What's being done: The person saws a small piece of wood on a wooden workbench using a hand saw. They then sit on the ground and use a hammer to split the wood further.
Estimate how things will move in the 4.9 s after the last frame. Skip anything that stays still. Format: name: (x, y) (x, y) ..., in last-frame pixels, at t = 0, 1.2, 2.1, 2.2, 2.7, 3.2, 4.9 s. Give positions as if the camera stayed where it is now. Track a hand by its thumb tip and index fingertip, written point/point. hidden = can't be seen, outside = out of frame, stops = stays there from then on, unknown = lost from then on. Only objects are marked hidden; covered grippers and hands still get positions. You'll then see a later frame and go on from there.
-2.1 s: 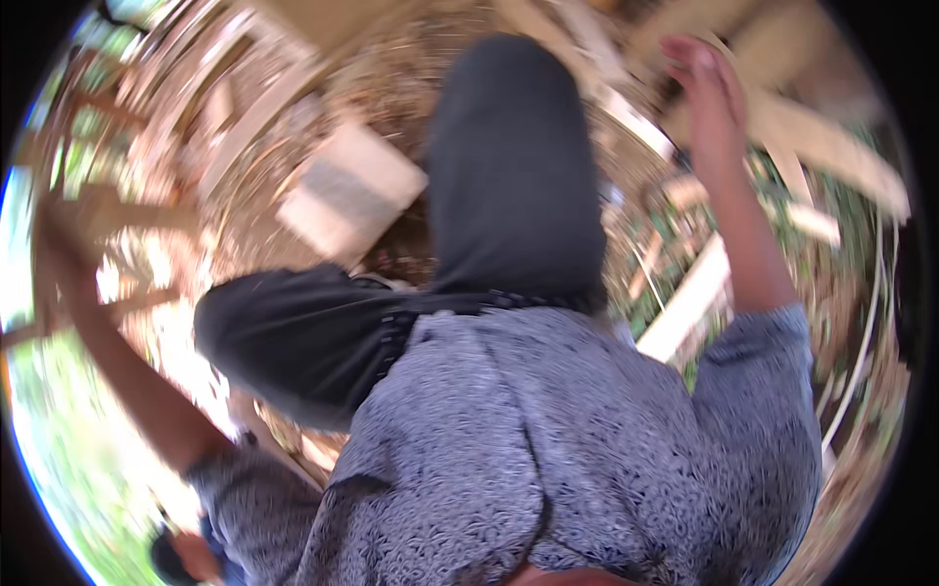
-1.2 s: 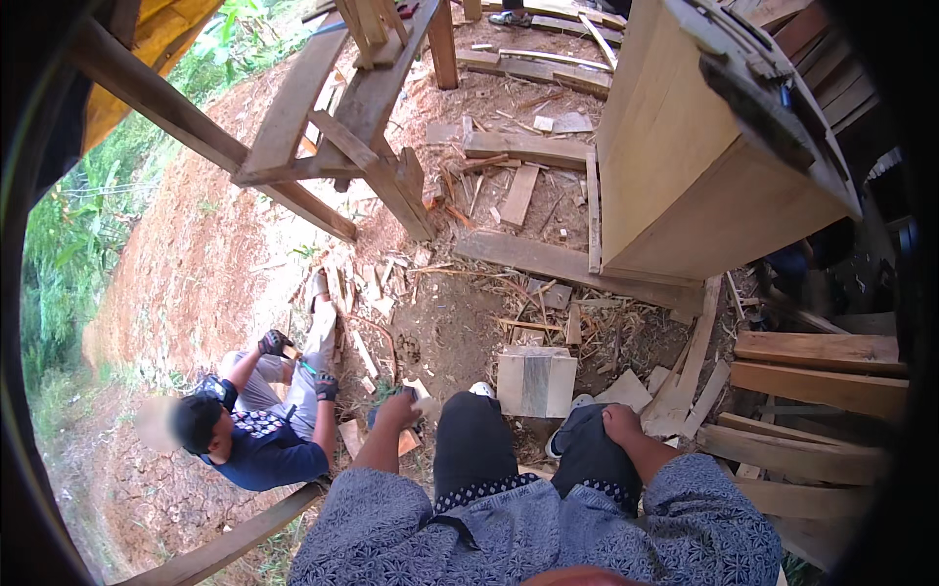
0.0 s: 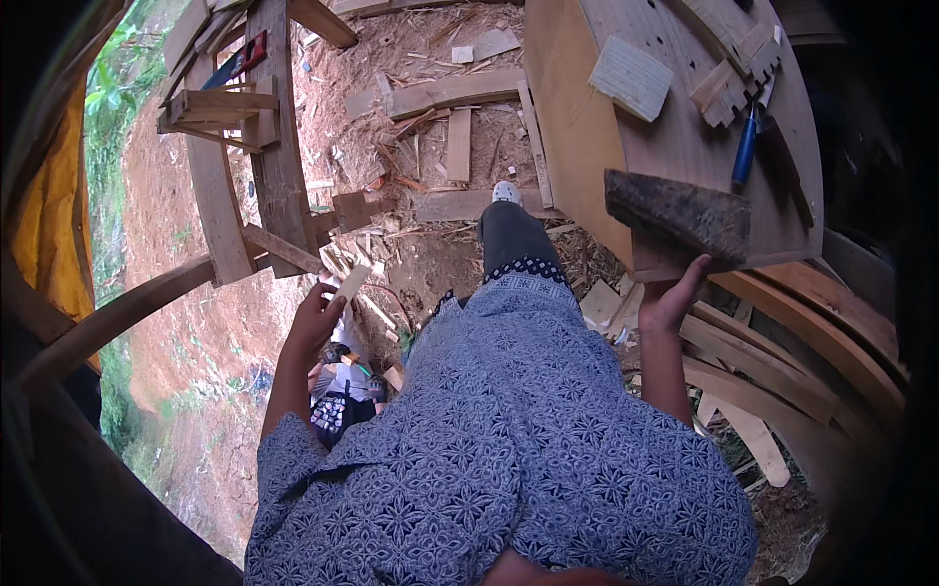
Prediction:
small pale wood strip: (348, 289) (366, 32) outside outside outside outside outside
left hand: (341, 300)/(336, 295) (366, 20)/(370, 33) outside outside outside outside outside
right hand: (712, 265)/(696, 245) (694, 306)/(689, 303) (695, 314)/(694, 316) (695, 308)/(692, 305) (702, 312)/(697, 308) stops

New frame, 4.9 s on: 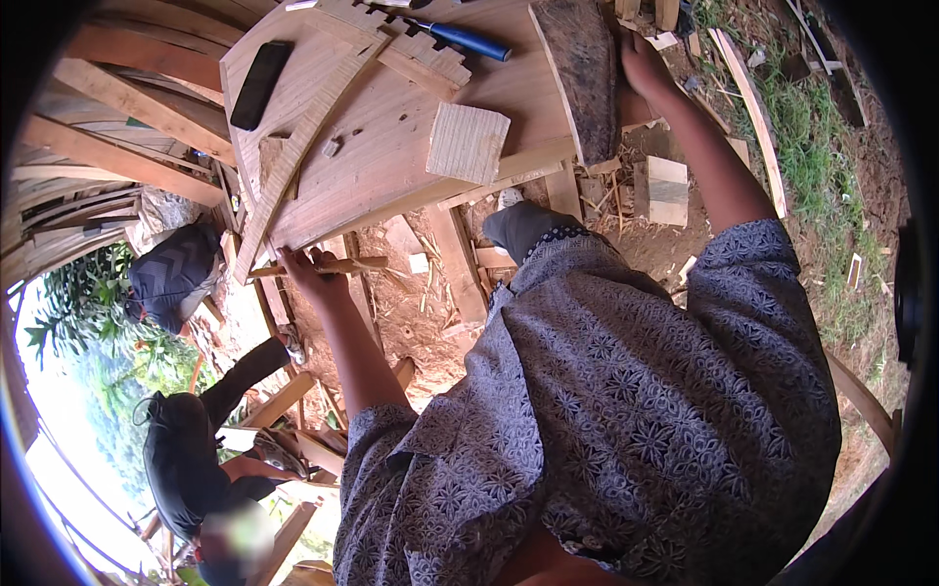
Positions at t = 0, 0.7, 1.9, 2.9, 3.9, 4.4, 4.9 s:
small pale wood strip: (318, 268) (311, 290) (300, 230) (316, 240) (293, 272) (284, 377) (318, 397)
left hand: (283, 247)/(294, 240) (290, 268)/(301, 269) (308, 231)/(305, 220) (330, 249)/(327, 228) (295, 289)/(292, 258) (282, 381)/(292, 373) (316, 402)/(329, 395)
right hand: (621, 30)/(616, 31) (671, 63)/(665, 60) (704, 28)/(708, 37) (714, 23)/(717, 32) unknown

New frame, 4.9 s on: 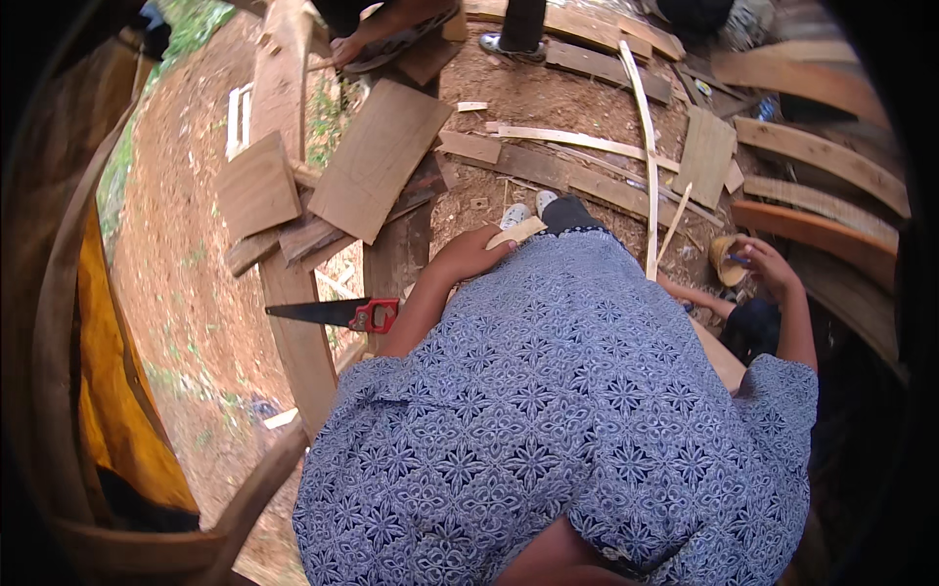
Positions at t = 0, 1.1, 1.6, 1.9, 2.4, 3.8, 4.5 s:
small pale wood strip: (516, 233) (468, 344) (491, 348) (500, 340) (497, 332) (515, 366) (378, 369)
small wooden stool-like frame: hidden (368, 418) (355, 421) (328, 421) (291, 379) (362, 464) (362, 464)
left hand: (517, 244)/(508, 237) (487, 353)/(477, 352) (516, 345)/(517, 347) (530, 337)/(534, 340) (532, 322)/(533, 329) (516, 362)/(519, 365) (375, 356)/(361, 373)
right hand: (749, 252)/(741, 245) (386, 389)/(355, 381) (333, 396)/(332, 390) (313, 379)/(319, 382) (294, 326)/(298, 324) (339, 396)/(338, 389) (412, 297)/(404, 292)

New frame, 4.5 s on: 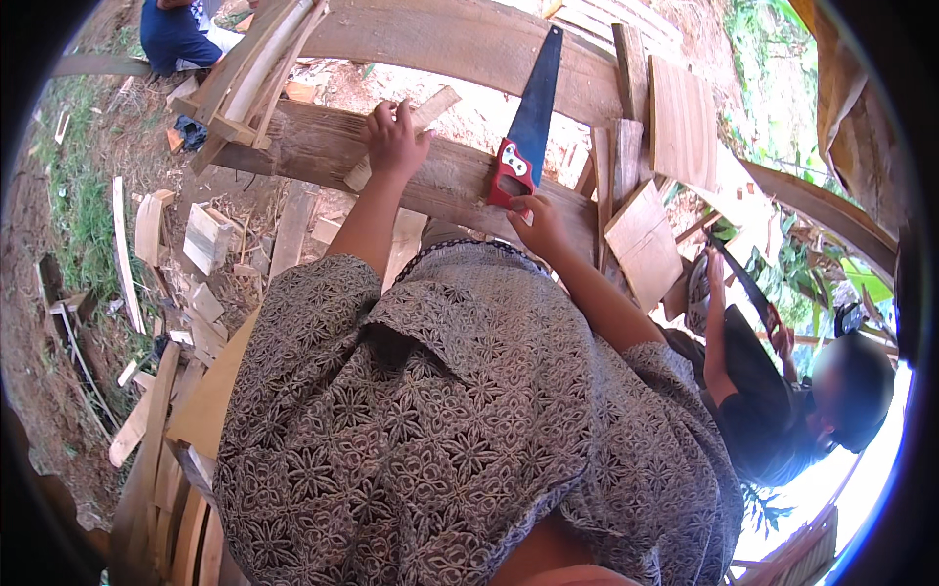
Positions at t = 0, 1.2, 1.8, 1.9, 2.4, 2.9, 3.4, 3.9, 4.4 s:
small pale wood strip: (411, 129) (383, 132) (399, 135) (399, 128) (387, 122) (380, 125) (373, 142) (374, 150) (380, 148)
hand saw with red handle: (528, 129) (551, 147) (574, 146) (574, 142) (517, 155) (501, 140) (511, 146) (533, 135) (540, 128)
left hand: (430, 129)/(409, 102) (369, 135)/(369, 134) (403, 150)/(389, 133) (408, 149)/(388, 125) (396, 130)/(380, 111) (380, 126)/(360, 111) (326, 141)/(327, 123) (362, 207)/(320, 208) (373, 208)/(342, 206)
right hand: (511, 214)/(515, 202) (536, 224)/(544, 204) (567, 210)/(571, 197) (573, 207)/(572, 196) (579, 238)/(568, 223) (570, 212)/(561, 205) (581, 207)/(572, 196) (606, 212)/(596, 205) (616, 201)/(609, 201)

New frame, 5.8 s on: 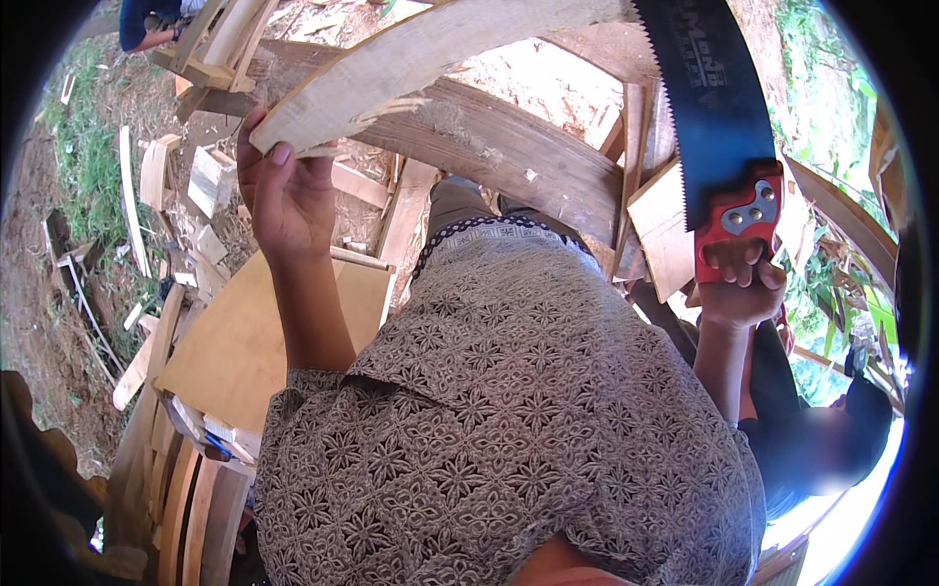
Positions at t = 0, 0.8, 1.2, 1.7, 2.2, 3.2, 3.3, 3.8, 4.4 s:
small pale wood strip: (425, 51) outside (769, 18) hidden hidden (421, 68) (422, 70) (430, 53) (434, 43)
hand saw with red handle: (719, 125) (820, 190) (853, 241) (860, 230) (859, 223) (678, 102) (671, 96) (592, 100) (543, 63)
right hand: (767, 270)/(753, 262) (785, 332)/(775, 328) (781, 364)/(772, 360) (783, 362)/(772, 361) (780, 368)/(772, 360) (726, 253)/(709, 240) (720, 244)/(704, 233) (669, 213)/(660, 216) (584, 104)/(607, 126)

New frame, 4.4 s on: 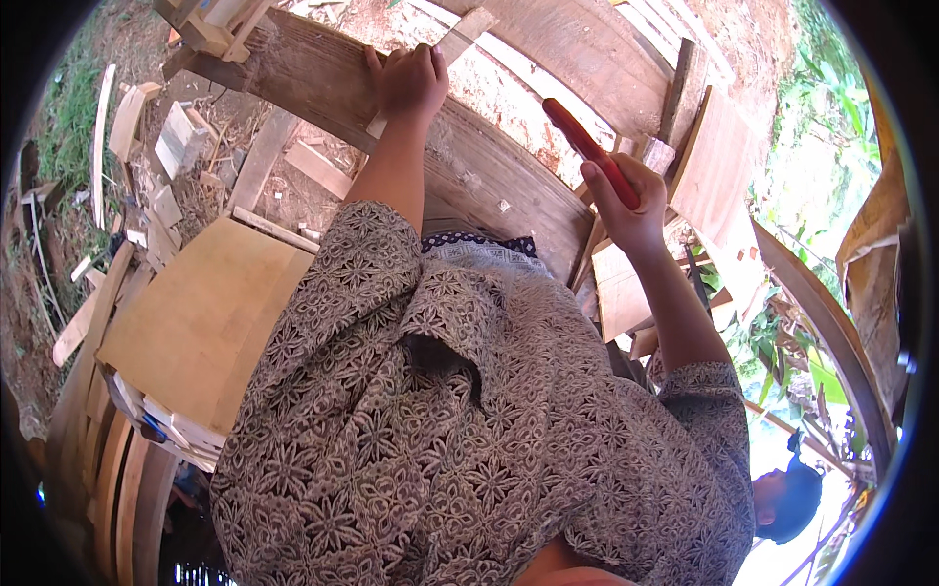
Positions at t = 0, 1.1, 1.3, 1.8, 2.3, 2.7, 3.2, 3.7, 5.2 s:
small pale wood strip: (443, 53) (450, 42) (454, 41) (451, 42) (391, 121) (385, 119) (387, 119) (381, 120) (446, 48)
hand saw with red handle: (555, 111) (546, 96) (546, 97) (548, 94) (532, 56) (536, 77) (556, 96) (537, 97) (567, 132)
left hand: (440, 49)/(431, 57) (440, 33)/(426, 54) (444, 31)/(427, 55) (437, 37)/(421, 59) (437, 36)/(429, 64) (435, 31)/(425, 60) (437, 27)/(424, 59) (430, 30)/(419, 61) (420, 33)/(413, 62)
right hand: (584, 166)/(601, 191) (578, 143)/(596, 170) (578, 145)/(598, 172) (581, 147)/(598, 167) (575, 102)/(585, 127) (572, 123)/(585, 146) (590, 142)/(606, 167) (571, 142)/(586, 165) (594, 178)/(602, 190)

